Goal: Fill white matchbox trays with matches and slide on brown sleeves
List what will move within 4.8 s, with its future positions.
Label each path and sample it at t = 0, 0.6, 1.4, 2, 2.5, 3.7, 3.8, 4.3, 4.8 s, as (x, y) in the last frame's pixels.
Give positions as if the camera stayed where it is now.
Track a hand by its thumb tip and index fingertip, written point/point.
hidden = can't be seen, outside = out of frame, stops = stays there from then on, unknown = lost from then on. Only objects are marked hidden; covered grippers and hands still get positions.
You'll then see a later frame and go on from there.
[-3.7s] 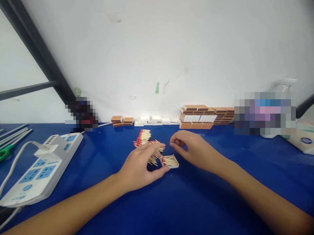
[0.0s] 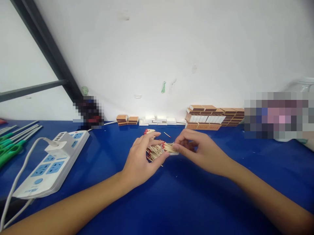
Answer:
red-tipped match: (167, 135) (167, 135) (168, 140) (181, 131) (166, 140) hidden hidden hidden hidden
right hand: (174, 145)/(176, 148) (169, 137)/(170, 137) (173, 140)/(174, 143) (179, 135)/(176, 132) (171, 141)/(169, 141) (172, 146)/(166, 144) (172, 145)/(167, 143) (174, 141)/(172, 142) (176, 140)/(175, 143)

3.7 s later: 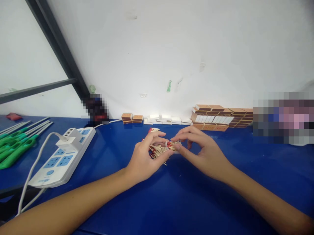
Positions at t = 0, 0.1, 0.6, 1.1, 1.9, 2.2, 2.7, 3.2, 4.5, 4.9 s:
small bunch of red-tipped matches: hidden hidden hidden hidden hidden hidden hidden hidden (173, 144) (178, 138)
left hand: (173, 152)/(166, 134) (173, 152)/(166, 134) (172, 151)/(165, 134) (172, 149)/(164, 133) (169, 145)/(165, 132) (171, 146)/(171, 137) (171, 148)/(169, 135) (169, 145)/(168, 140) (174, 151)/(168, 139) (173, 151)/(167, 138)
right hand: (176, 145)/(171, 142) (177, 144)/(172, 141) (179, 140)/(177, 141) (180, 140)/(180, 142) (178, 138)/(177, 141) (178, 140)/(175, 138) (178, 140)/(174, 139) (177, 136)/(175, 140) (176, 145)/(176, 149) (179, 139)/(179, 143)

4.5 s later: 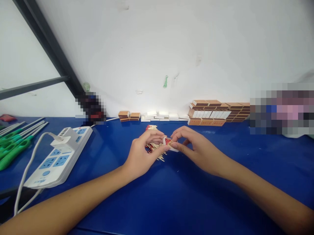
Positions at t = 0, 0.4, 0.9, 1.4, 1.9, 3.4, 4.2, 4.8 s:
white matchbox tray: (171, 144) (172, 144) (168, 137) (170, 142) (173, 144) (168, 146) stops
small bunch of red-tipped matches: (170, 140) (174, 134) (168, 133) (169, 137) hidden hidden hidden hidden
left hand: (170, 148)/(164, 136) (169, 148)/(164, 135) (163, 140)/(161, 133) (164, 142)/(166, 139) (168, 145)/(168, 143) (166, 139)/(163, 141) (166, 138)/(163, 140) (164, 136)/(163, 140)
right hand: (172, 142)/(173, 146) (175, 135)/(175, 139) (174, 137)/(173, 139) (172, 135)/(173, 138) (172, 135)/(173, 139) (173, 143)/(172, 146) (175, 140)/(174, 143) (171, 145)/(169, 145)

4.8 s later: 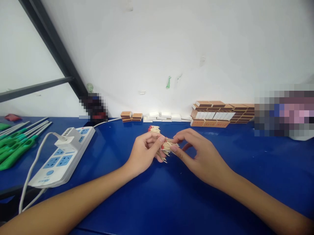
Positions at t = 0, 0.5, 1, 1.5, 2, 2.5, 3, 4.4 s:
left hand: (168, 137)/(166, 141) (168, 137)/(166, 141) (168, 136)/(165, 141) (168, 136)/(166, 141) (168, 137)/(166, 142) (172, 143)/(170, 141) (171, 143)/(170, 141) (174, 152)/(170, 140)
right hand: (174, 146)/(173, 146) (174, 146)/(173, 149) (173, 147)/(169, 149) (173, 143)/(173, 146) (172, 140)/(173, 136) (168, 145)/(172, 144) (167, 147)/(172, 144) (171, 141)/(171, 142)

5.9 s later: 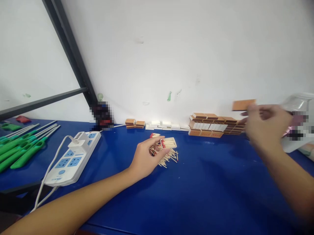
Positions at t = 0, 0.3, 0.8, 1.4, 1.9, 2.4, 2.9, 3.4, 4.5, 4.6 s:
white matchbox tray: (169, 143) (166, 140) (168, 143) (170, 146) (167, 158) hidden hidden hidden hidden hidden
brown matchbox sleeve: hidden (179, 137) (180, 138) (181, 140) (172, 153) (171, 148) (165, 146) (142, 122) hidden hidden
left hand: (170, 150)/(165, 138) (166, 146)/(162, 135) (171, 152)/(167, 139) (173, 153)/(168, 140) (178, 168)/(172, 147) (175, 160)/(174, 143) (171, 153)/(167, 142) (143, 126)/(144, 121) (146, 127)/(149, 124) (147, 128)/(149, 125)

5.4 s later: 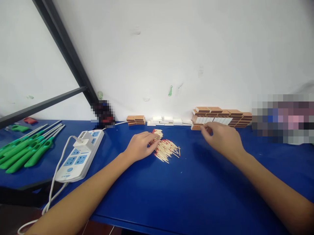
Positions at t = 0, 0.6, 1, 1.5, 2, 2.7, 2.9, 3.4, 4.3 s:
white matchbox tray: (177, 121) (177, 121) (173, 119) (170, 121) (167, 141) (162, 135) (163, 136) (164, 137) (168, 148)
red-tipped match: (180, 151) (180, 151) (180, 151) (180, 151) (179, 149) (178, 145) (176, 145) (175, 144) (171, 143)
left hand: (159, 140)/(160, 138) (159, 140)/(160, 138) (157, 139)/(158, 137) (156, 137)/(157, 136) (169, 153)/(166, 138) (163, 142)/(161, 132) (164, 143)/(162, 133) (164, 144)/(163, 133) (173, 155)/(172, 144)
right hand: (204, 128)/(205, 132) (181, 126)/(181, 125) (171, 119)/(171, 121) (171, 123)/(171, 123) (176, 146)/(175, 149) (179, 151)/(182, 154) (177, 148)/(180, 151) (175, 153)/(177, 154) (173, 148)/(174, 149)

